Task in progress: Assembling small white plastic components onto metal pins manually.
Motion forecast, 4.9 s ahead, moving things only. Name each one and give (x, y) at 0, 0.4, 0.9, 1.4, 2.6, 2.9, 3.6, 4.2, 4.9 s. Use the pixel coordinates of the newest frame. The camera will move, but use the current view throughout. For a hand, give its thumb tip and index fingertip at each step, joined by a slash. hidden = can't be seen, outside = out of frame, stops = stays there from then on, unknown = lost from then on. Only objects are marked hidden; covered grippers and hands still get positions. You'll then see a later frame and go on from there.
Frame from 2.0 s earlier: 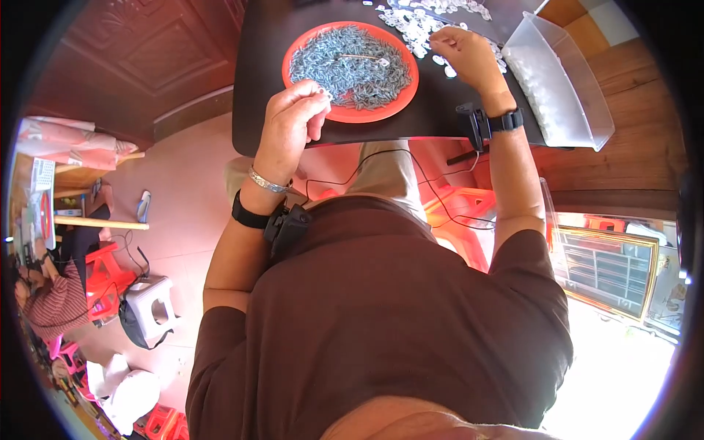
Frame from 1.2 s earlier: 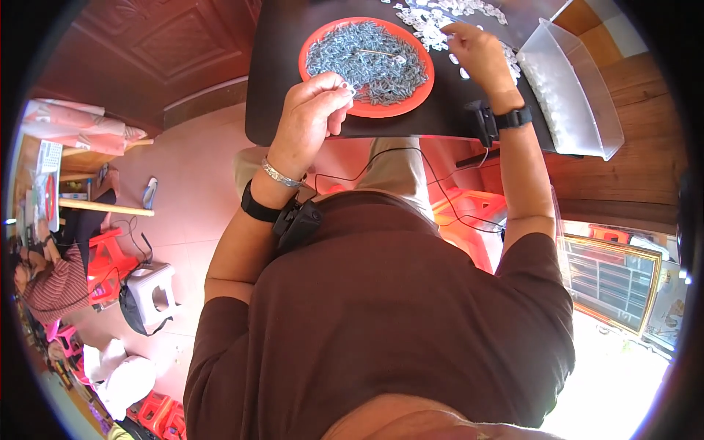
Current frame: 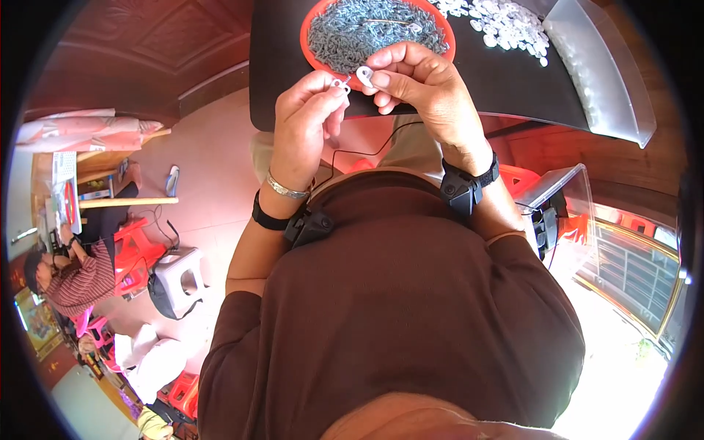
white plastic two-hole insert: (341, 86) (338, 85) (345, 88) (351, 89) (353, 93) (354, 93) (355, 92) (364, 90) (369, 95)
white oval plastic shell: (365, 76) (362, 80) (372, 71) (366, 75) (367, 77) (366, 79) (358, 84) (367, 83) (370, 91)
left hand: (334, 86)/(341, 103) (331, 88)/(343, 102) (340, 91)/(350, 105) (346, 90)/(354, 105) (348, 93)/(357, 109) (350, 93)/(358, 110) (353, 93)/(360, 109) (356, 86)/(369, 94) (350, 84)/(366, 92)
right hand: (379, 74)/(368, 64) (374, 81)/(365, 68) (388, 71)/(370, 59) (382, 77)/(368, 67) (379, 81)/(370, 68) (380, 82)/(369, 70) (371, 89)/(360, 80) (368, 105)/(367, 81) (363, 107)/(364, 83)

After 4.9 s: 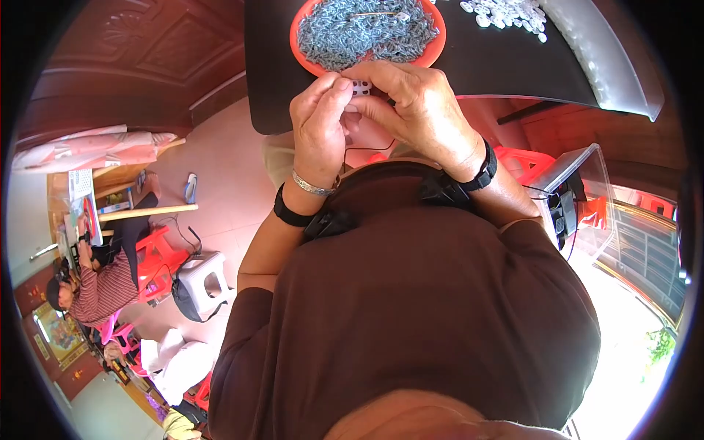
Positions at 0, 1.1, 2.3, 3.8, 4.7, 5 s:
white plastic two-hole insert: hidden hidden hidden hidden (369, 83) (346, 80)
left hand: (340, 80)/(359, 86) (355, 76)/(371, 91) (365, 65)/(380, 83) (319, 72)/(339, 87) (365, 83)/(366, 100) (342, 79)/(349, 96)
right hand: (354, 101)/(352, 77) (366, 98)/(370, 77) outside (517, 33)/(514, 31) (380, 58)/(383, 57) (372, 49)/(373, 43)

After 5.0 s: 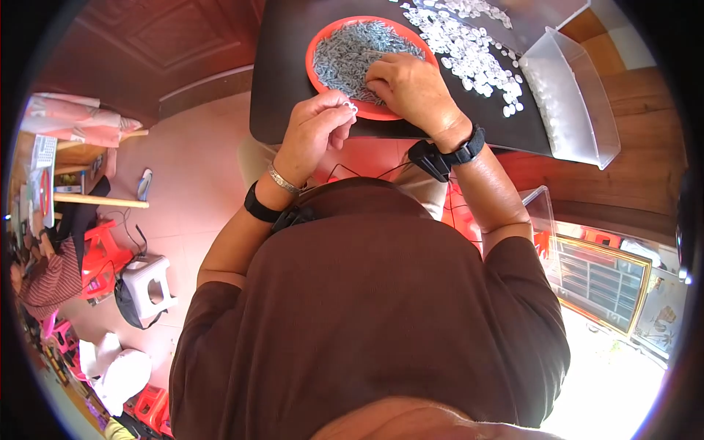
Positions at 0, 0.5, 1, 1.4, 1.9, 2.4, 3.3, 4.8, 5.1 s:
white plastic two-hole insert: (352, 108) (351, 106) (350, 107) (350, 107) (349, 106) (346, 103) (361, 81) (362, 97) (366, 97)
small metal spring pin: hidden hidden hidden hidden hidden hidden (377, 76) (367, 91) (370, 88)
left hand: (349, 106)/(349, 122) (347, 106)/(352, 119) (347, 105)/(351, 120) (349, 108)/(351, 123) (344, 107)/(351, 120) (342, 103)/(348, 117) (360, 82)/(362, 98) (359, 94)/(354, 113) (364, 94)/(359, 113)
right hand: (373, 84)/(375, 79) (371, 74)/(373, 68) (373, 75)/(376, 70) (383, 62)/(392, 61) (377, 87)/(381, 81) (380, 87)/(383, 79) (388, 67)/(383, 72) (418, 59)/(415, 55) (448, 55)/(450, 55)

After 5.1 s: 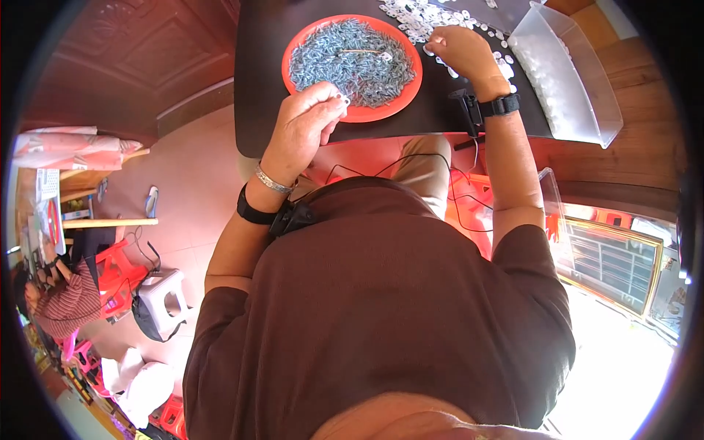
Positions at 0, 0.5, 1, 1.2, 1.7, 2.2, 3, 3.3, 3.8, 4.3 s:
white plastic two-hole insert: (344, 100) (343, 97) (349, 82) (355, 82) (353, 91) (354, 93) (354, 92) (359, 99) (353, 100) hidden
white oval plastic shell: hidden hidden (403, 47) (376, 67) (360, 80) (362, 81) (356, 87) (360, 93) (354, 97) hidden
small metal spring pin: (347, 90) (350, 84) (354, 76) (359, 75) hidden hidden hidden hidden hidden hidden
left hand: (341, 98)/(339, 117) (338, 94)/(340, 115) (342, 82)/(349, 101) (349, 81)/(355, 100) (347, 88)/(353, 109) (350, 91)/(353, 112) (346, 84)/(359, 98) (350, 85)/(362, 100) (335, 90)/(351, 104) (328, 88)/(345, 100)
right hand: (431, 43)/(434, 42) (431, 48)/(435, 46) (414, 46)/(404, 40) (387, 63)/(377, 60) (371, 80)/(366, 72) (374, 81)/(368, 74) (360, 107)/(358, 87) (355, 109)/(355, 83) (349, 108)/(349, 90) (344, 112)/(342, 90)

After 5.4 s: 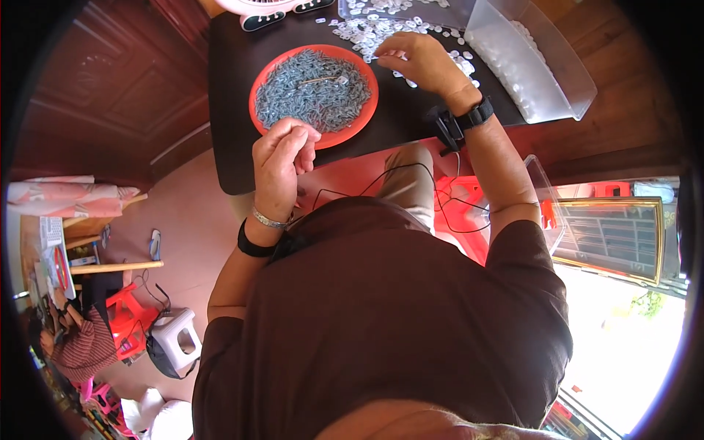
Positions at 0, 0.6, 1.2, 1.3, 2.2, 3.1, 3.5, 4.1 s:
white plastic two-hole insert: (342, 80) (333, 73) (293, 117) (293, 121) hidden (286, 125) stops
right hand: (382, 60)/(379, 52) (341, 70)/(337, 66) (311, 114)/(311, 118) (314, 119)/(313, 119) (329, 90)/(330, 84) (325, 107)/(327, 101) (324, 106)/(323, 100) (319, 93)/(319, 87)

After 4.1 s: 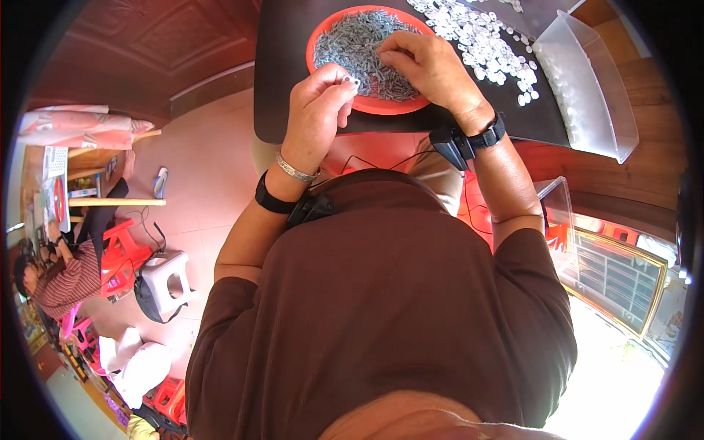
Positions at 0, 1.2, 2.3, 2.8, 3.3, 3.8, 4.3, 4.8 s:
white plastic two-hole insert: (354, 81) (369, 85) (363, 88) (368, 90) (371, 86) (376, 81) (361, 78) (358, 78)
white oval plastic shell: hidden hidden hidden hidden (446, 33) (390, 65) (378, 71) (373, 84)
left hand: (353, 85)/(352, 97) (367, 87)/(365, 99) (371, 98)/(371, 108) (365, 90)/(362, 106) (371, 89)/(367, 103) (371, 81)/(375, 96) (354, 78)/(363, 93) (353, 75)/(362, 88)
right hand: (388, 56)/(387, 51) (381, 67)/(376, 74) (370, 86)/(381, 89) (467, 38)/(469, 35) (451, 31)/(444, 36) (401, 62)/(383, 48) (380, 80)/(370, 68) (381, 89)/(368, 79)

